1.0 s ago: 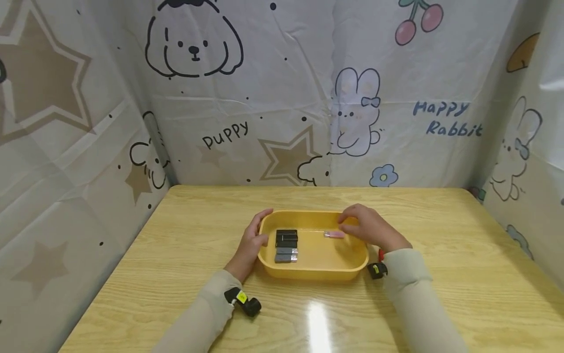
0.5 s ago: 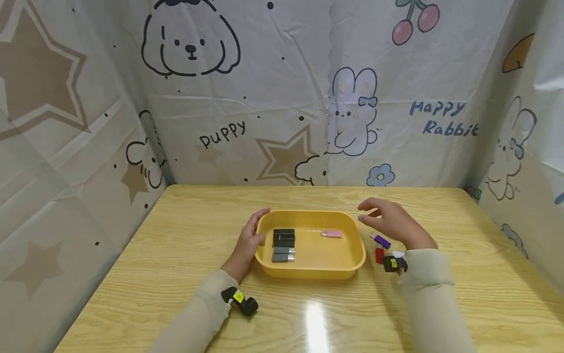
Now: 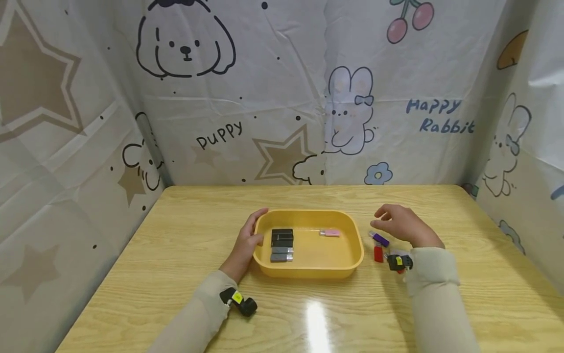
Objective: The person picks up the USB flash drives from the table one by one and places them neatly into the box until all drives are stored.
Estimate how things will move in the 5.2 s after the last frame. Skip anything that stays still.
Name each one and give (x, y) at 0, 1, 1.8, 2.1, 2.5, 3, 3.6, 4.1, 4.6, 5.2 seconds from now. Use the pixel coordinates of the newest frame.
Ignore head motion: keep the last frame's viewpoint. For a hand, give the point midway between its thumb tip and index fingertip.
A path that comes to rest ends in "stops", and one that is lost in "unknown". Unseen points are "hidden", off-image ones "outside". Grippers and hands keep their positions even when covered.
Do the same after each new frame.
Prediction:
purple USB flash drive: (379, 238) (379, 238) (375, 237) (374, 237) (373, 237) (373, 235) (373, 222) (366, 213) (350, 215) (335, 228)
right hand: (362, 219) (373, 237) (369, 239) (368, 239) (368, 241) (369, 240) (366, 226) (357, 216) (341, 218) (327, 230)

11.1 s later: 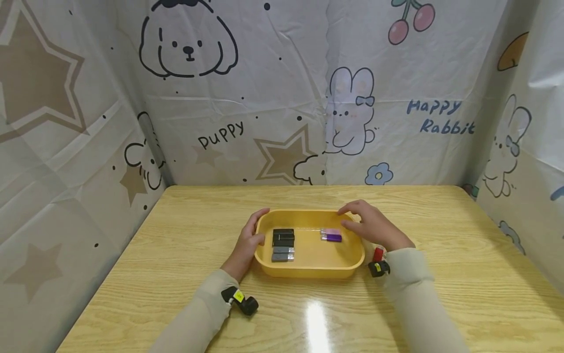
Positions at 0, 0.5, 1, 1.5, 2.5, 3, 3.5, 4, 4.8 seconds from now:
white USB flash drive: (403, 254) (403, 254) (403, 254) (403, 254) (403, 254) (401, 253) (394, 248) stops
right hand: (333, 217) (353, 213) (368, 222) (379, 230) (382, 247) stops

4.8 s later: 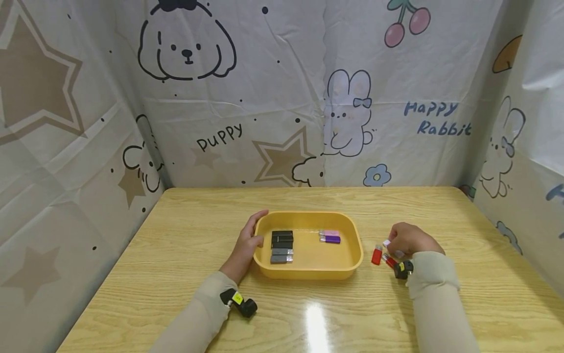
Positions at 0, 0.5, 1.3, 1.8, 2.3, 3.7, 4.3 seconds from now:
white USB flash drive: (392, 247) (389, 234) (371, 220) (363, 216) (350, 215) (333, 228) (329, 237)
right hand: (382, 246) (378, 236) (362, 220) (354, 215) (341, 215) (324, 229) (320, 236)

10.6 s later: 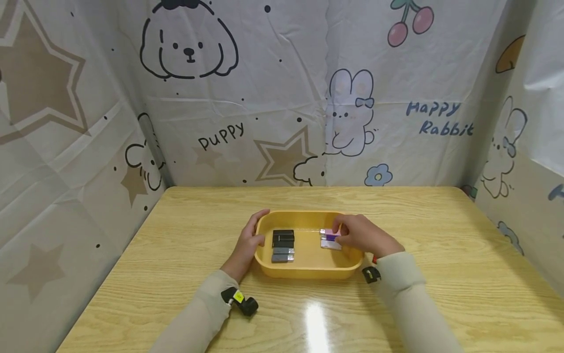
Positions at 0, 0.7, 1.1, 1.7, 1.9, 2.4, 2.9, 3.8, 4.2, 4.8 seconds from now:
right hand: (328, 235) (351, 226) (361, 233) (368, 244) (367, 246) (362, 247) (367, 248) (361, 248) stops

